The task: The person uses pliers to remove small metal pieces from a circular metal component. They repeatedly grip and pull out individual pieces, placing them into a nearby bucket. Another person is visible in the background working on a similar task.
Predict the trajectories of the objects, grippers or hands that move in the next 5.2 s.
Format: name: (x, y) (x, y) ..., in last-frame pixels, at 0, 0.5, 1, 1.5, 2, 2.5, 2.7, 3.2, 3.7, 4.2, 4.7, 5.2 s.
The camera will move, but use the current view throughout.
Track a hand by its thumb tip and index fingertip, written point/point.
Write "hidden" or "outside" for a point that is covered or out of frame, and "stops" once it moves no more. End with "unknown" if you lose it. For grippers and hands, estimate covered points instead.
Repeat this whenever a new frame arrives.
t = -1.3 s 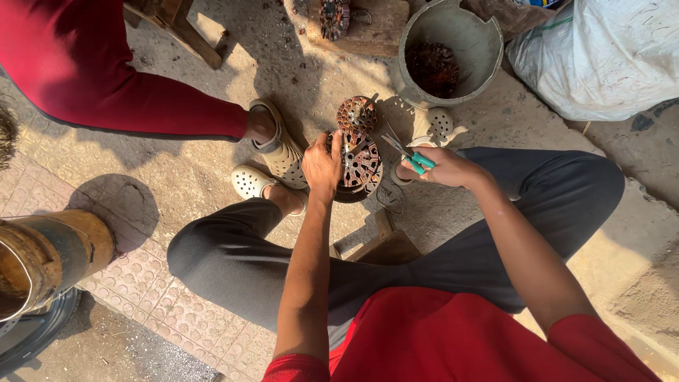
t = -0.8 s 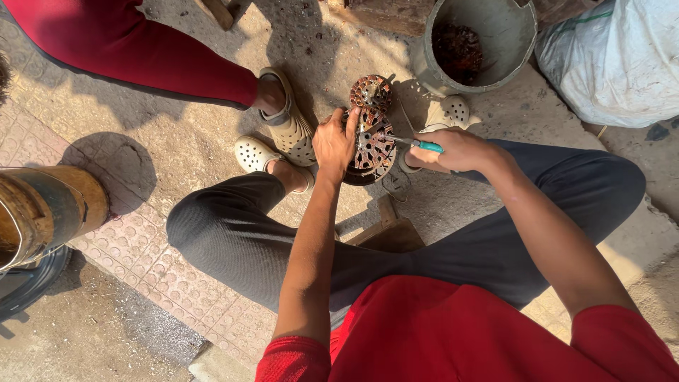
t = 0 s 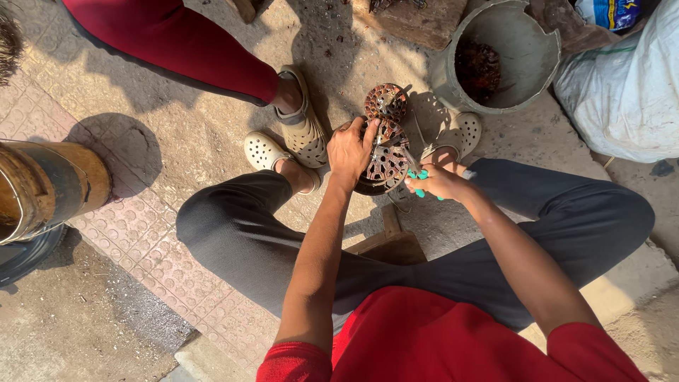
teal-handled pliers: (417, 173) (453, 165) (476, 129) (430, 156) (442, 163) (399, 191) (430, 171) (404, 202) (424, 199) (446, 195) (470, 169) (450, 206)
large round metal stator with shaft: (381, 156) (378, 153) (375, 155) (377, 156) (381, 157) (391, 158) (389, 157) (382, 156) (374, 151) (379, 138) (392, 156) (387, 154)
left hand: (376, 121)/(362, 127) (371, 120)/(360, 122) (369, 122)/(357, 130) (367, 122)/(355, 129) (363, 110)/(360, 104) (393, 156)/(395, 141) (391, 158)/(394, 145) (384, 159)/(392, 143) (398, 141)/(389, 131) (328, 122)/(340, 121) (347, 131)/(365, 125) (339, 133)/(353, 131)
right hand: (399, 178)/(414, 180) (443, 168)/(434, 155) (458, 142)/(456, 128) (424, 171)/(416, 156) (419, 189)/(425, 166) (399, 201)/(406, 191) (419, 199)/(428, 186) (402, 221)/(408, 208) (464, 165)/(466, 150) (425, 210)/(424, 202) (445, 178)/(459, 171) (418, 205)/(436, 197)

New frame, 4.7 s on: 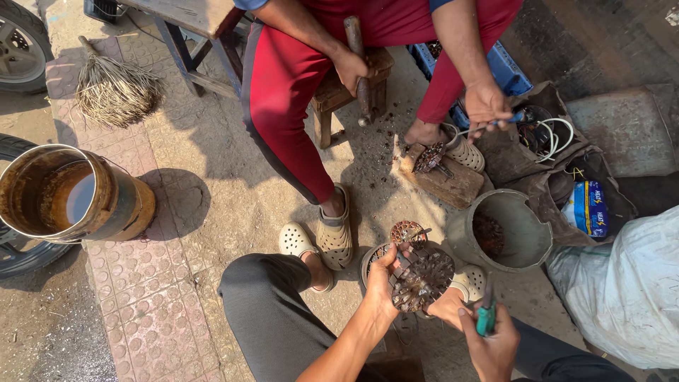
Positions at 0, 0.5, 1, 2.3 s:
teal-handled pliers: (487, 310) (468, 338) (542, 361) (453, 340)
large round metal stator with shaft: (421, 278) (418, 275) (424, 285) (405, 284)
left hand: (391, 245)/(406, 245) (384, 244)/(397, 247) (395, 245)/(407, 247) (380, 242)/(392, 246)
right hand: (464, 312)/(477, 309) (439, 328)/(456, 326) (475, 306)/(494, 301) (444, 338)/(459, 331)

